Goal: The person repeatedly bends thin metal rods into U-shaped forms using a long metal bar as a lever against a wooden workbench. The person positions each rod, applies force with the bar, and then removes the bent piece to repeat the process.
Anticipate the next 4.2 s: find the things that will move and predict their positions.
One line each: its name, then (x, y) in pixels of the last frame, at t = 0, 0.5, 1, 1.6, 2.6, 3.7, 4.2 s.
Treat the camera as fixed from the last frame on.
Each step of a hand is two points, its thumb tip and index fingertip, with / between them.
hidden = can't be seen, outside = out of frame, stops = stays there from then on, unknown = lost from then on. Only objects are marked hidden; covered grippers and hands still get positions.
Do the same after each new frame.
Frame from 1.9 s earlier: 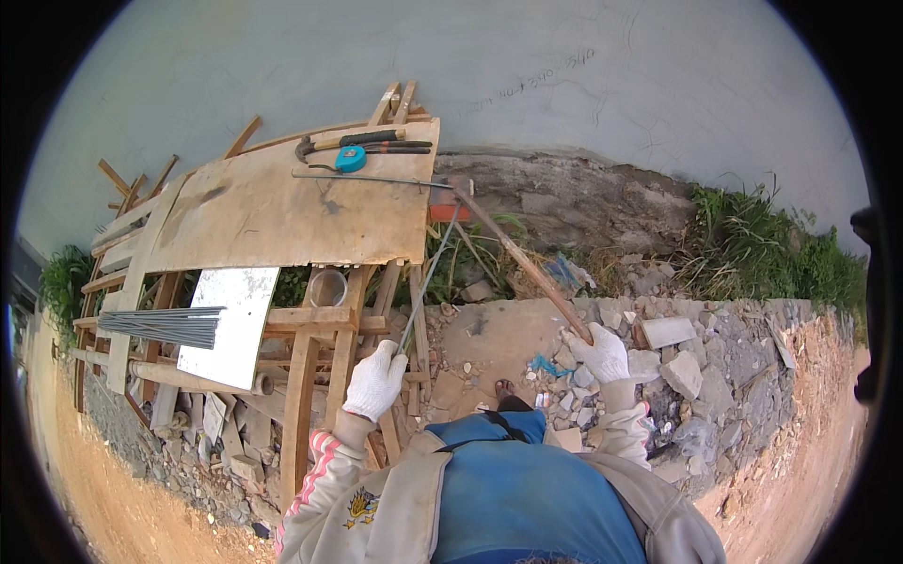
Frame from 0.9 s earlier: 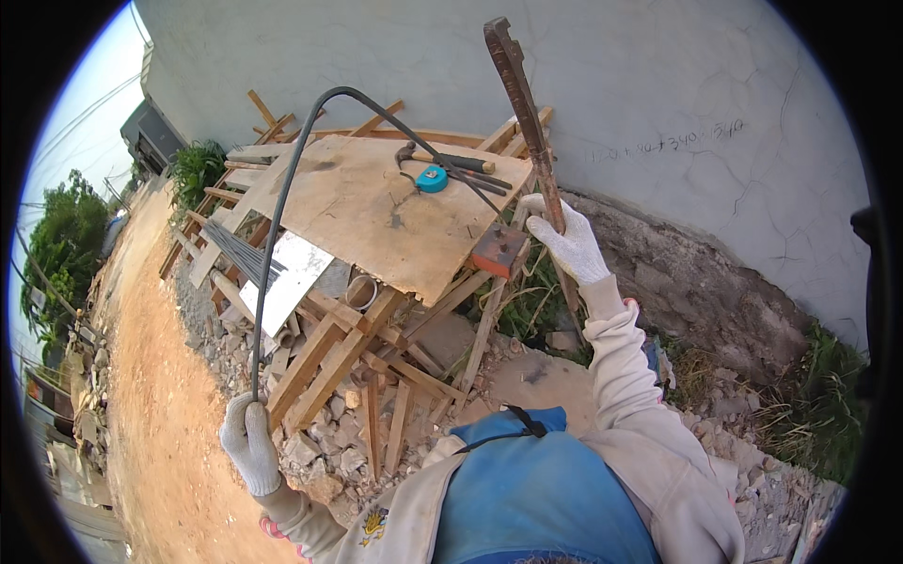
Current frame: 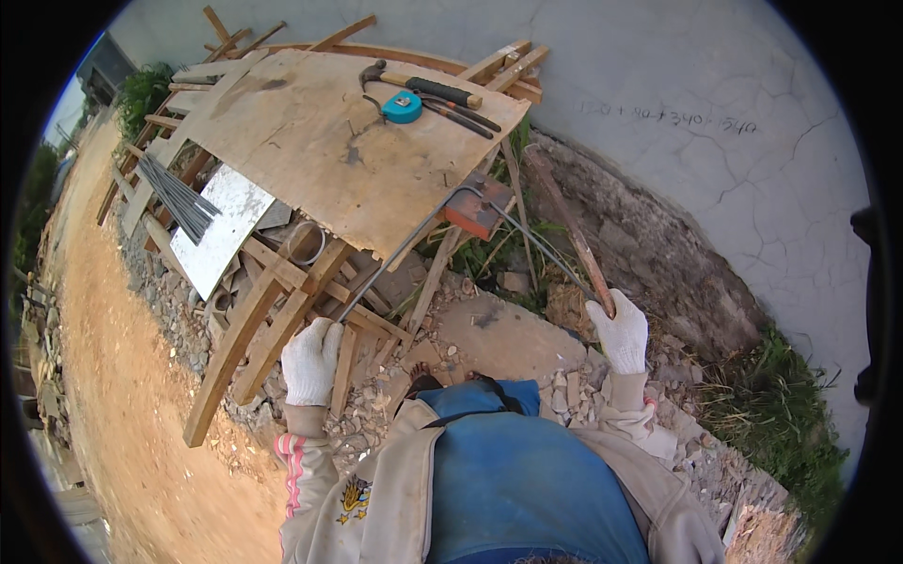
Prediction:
long rusty bending bar: (573, 233) (596, 242) (585, 237) (603, 232) (583, 205) (591, 212) (589, 218)
left hand: (337, 328)/(331, 331) (322, 303)/(314, 309) (346, 289)/(335, 276) (440, 193)/(435, 189) unknown
right hand: (590, 304)/(606, 305) (598, 316)/(614, 320) (594, 310)/(608, 317) (618, 306)/(627, 294) (608, 210)/(624, 202) (612, 220)/(631, 211) (672, 220)/(683, 216)

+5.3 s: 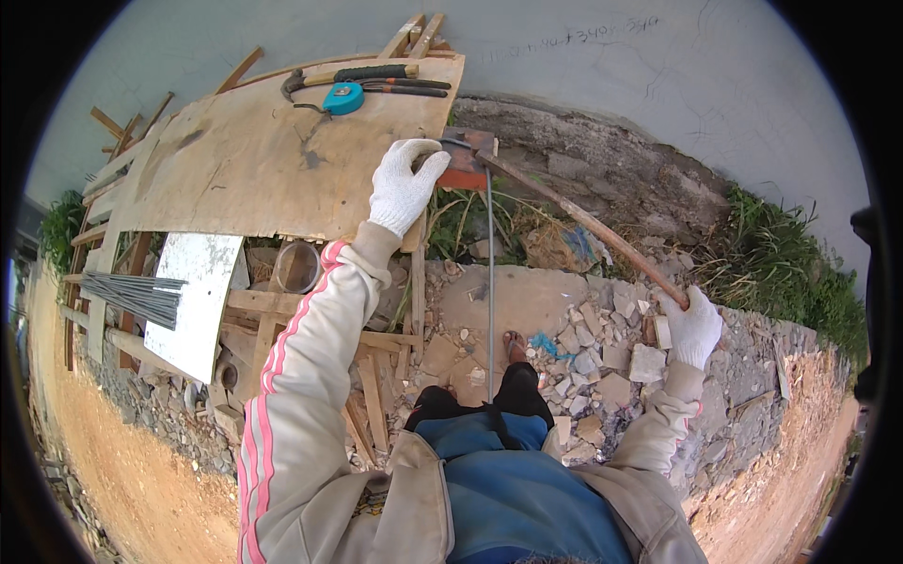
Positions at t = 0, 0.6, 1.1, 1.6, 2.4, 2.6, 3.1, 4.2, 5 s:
thin bent steel rod: (488, 190) (476, 194) (475, 191) (456, 198) (463, 195) (461, 197) (461, 198) (431, 98) (421, 120)
long rusty bending bar: (590, 223) (586, 239) (583, 255) (571, 265) (569, 262) (570, 263) (574, 256) (555, 191) (553, 141)
left hand: (448, 162)/(439, 156) (457, 301)/(464, 316) (442, 297)/(433, 297) (420, 287)/(420, 297) (416, 290)/(413, 307) (412, 289)/(409, 308) (420, 293)/(415, 304) (366, 278)/(398, 291) (445, 245)/(455, 242)
right hand: (670, 295)/(686, 305) (638, 327)/(661, 348) (642, 363)/(651, 362) (621, 359)/(629, 366) (617, 371)/(629, 373) (615, 372)/(626, 375) (621, 377)/(636, 385) (453, 325)/(449, 295) (541, 256)/(530, 236)

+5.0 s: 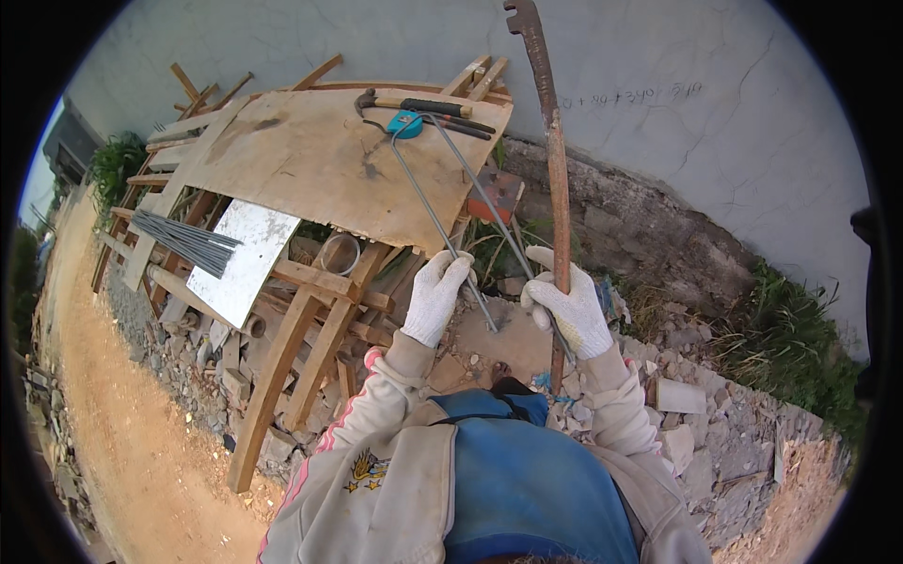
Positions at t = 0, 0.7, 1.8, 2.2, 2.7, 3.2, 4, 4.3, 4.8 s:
thin bent steel rod: (460, 158) (479, 138) (541, 101) (505, 67) (489, 85) (470, 141) (465, 183) (453, 185) (447, 185)
long rusty bending bar: (559, 190) (555, 87) (570, 16) outside outside (673, 116) (600, 211) (607, 217) (707, 244)
left hand: (461, 261)/(471, 261) (442, 183)/(438, 169) (516, 93)/(499, 89) (518, 100)/(508, 93) (503, 140)/(493, 131) (465, 181)/(468, 166) (432, 169)/(403, 156) (424, 165)/(394, 153) (409, 162)/(385, 150)
right hand: (533, 281)/(530, 265) (533, 131)/(511, 122) (541, 28)/(531, 32) (464, 23)/(471, 32) (486, 2)/(491, 6) (580, 141)/(579, 140) (558, 233)/(550, 235) (576, 245)/(569, 251) (667, 256)/(660, 255)

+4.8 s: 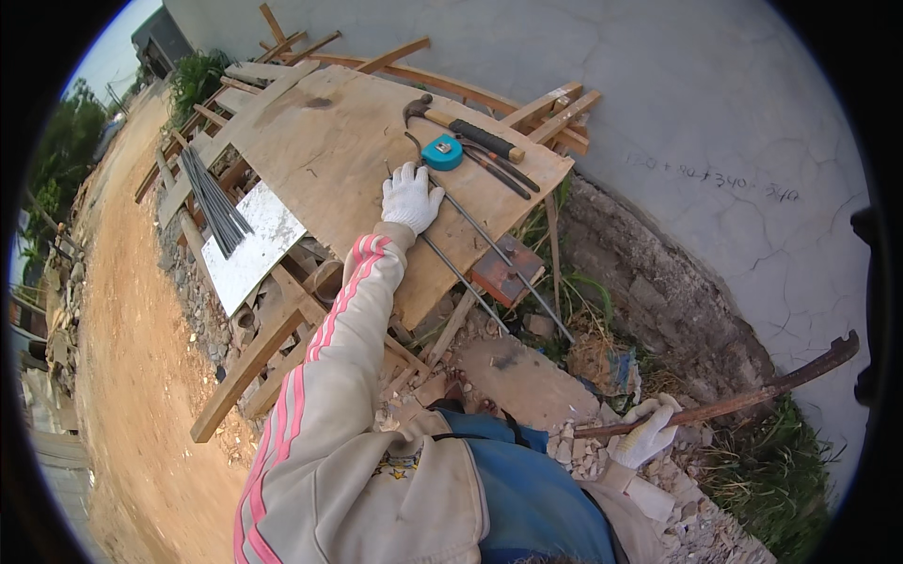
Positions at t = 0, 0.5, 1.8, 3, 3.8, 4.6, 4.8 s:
thin bent steel rod: (477, 227) (484, 237) (485, 238) (499, 237) (513, 236) stops
long rusty bending bar: (720, 407) (633, 357) (615, 290) (606, 346) (608, 363) (581, 384) (582, 385)
left hand: (442, 192)/(422, 169) (449, 193)/(418, 167) (450, 194)/(419, 168) (456, 192)/(426, 164) (469, 190)/(434, 166) stops
right hand: (670, 403)/(666, 394) (627, 402)/(633, 397) (630, 297)/(651, 287) (614, 360)/(639, 374) (608, 377)/(628, 397) (571, 403)/(590, 424) (574, 400)/(590, 420)

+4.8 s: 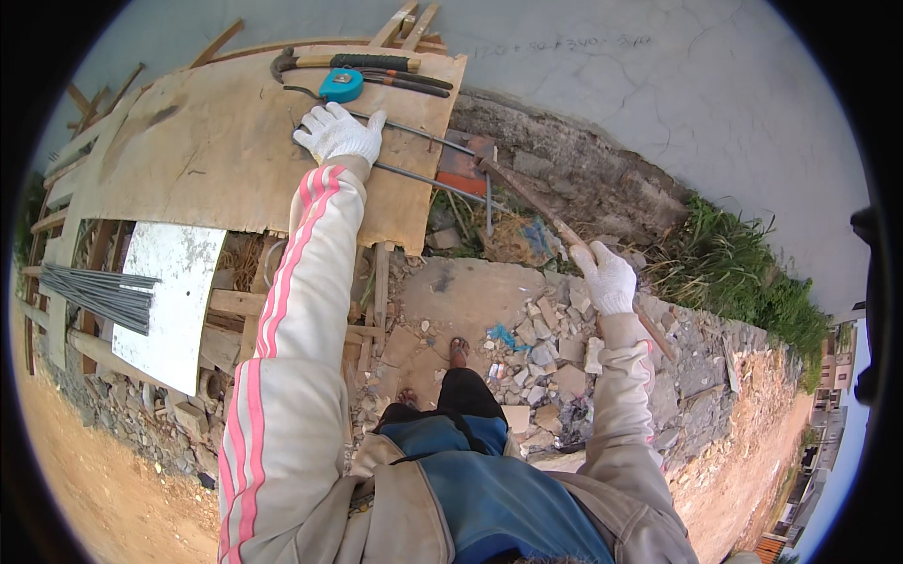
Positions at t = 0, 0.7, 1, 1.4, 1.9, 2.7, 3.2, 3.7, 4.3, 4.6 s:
thin bent steel rod: (432, 138) (415, 137) (423, 136) (427, 134) (417, 135) (419, 138) (445, 105) (407, 135) (404, 138) (414, 150)
long rusty bending bar: (569, 235) (565, 245) (569, 245) (552, 264) (550, 263) (512, 190) (536, 91) (497, 120) (499, 114) (507, 125)
left hand: (377, 115)/(327, 109) (371, 119)/(319, 110) (375, 116)/(322, 109) (378, 114)/(326, 108) (372, 114)/(325, 107) (369, 126)/(362, 120) (372, 94)/(374, 83) (351, 167)/(346, 155) (372, 129)/(333, 121) (365, 128)/(324, 119)
right hand: (573, 249)/(591, 261) (632, 316)/(634, 320) (641, 325)/(647, 331) (604, 359)/(613, 368) (598, 357)/(611, 364) (495, 196)/(491, 204) (530, 161)/(528, 161) (494, 173)/(496, 176) (496, 174)/(497, 177) (528, 178)/(533, 175)

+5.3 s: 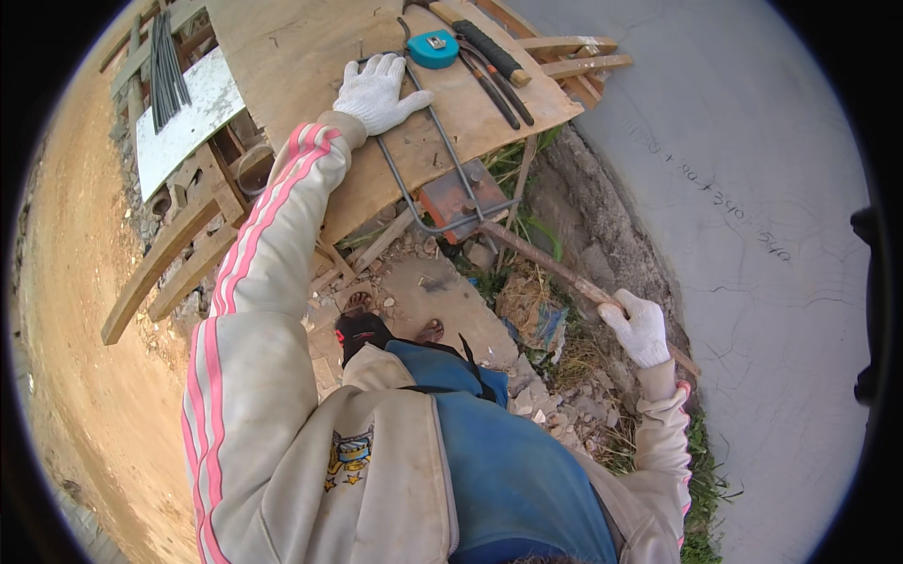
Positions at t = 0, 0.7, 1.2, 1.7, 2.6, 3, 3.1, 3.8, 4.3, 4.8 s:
thin bent steel rod: (451, 152) (447, 156) (445, 154) (449, 153) (476, 143) (484, 150) (483, 149) (476, 149) (477, 143) (483, 143)
long rusty bending bar: (584, 286) (586, 258) (584, 257) (582, 265) (530, 335) (505, 352) (507, 349) (510, 338) (516, 362) (488, 377)
left hand: (428, 96)/(398, 60) (425, 96)/(395, 56) (423, 97)/(396, 57) (425, 95)/(397, 56) (448, 96)/(415, 57) (454, 96)/(420, 60) (454, 98)/(420, 62) (448, 98)/(415, 56) (449, 95)/(417, 55) (457, 97)/(423, 63)
right hand: (600, 309)/(617, 313) (602, 273)/(622, 271) (600, 271)/(620, 270) (594, 281)/(616, 282) (521, 362)/(533, 381) (493, 374)/(504, 385) (496, 377)/(508, 386) (500, 381)/(510, 391) (516, 500)/(503, 513) (447, 519)/(439, 524)

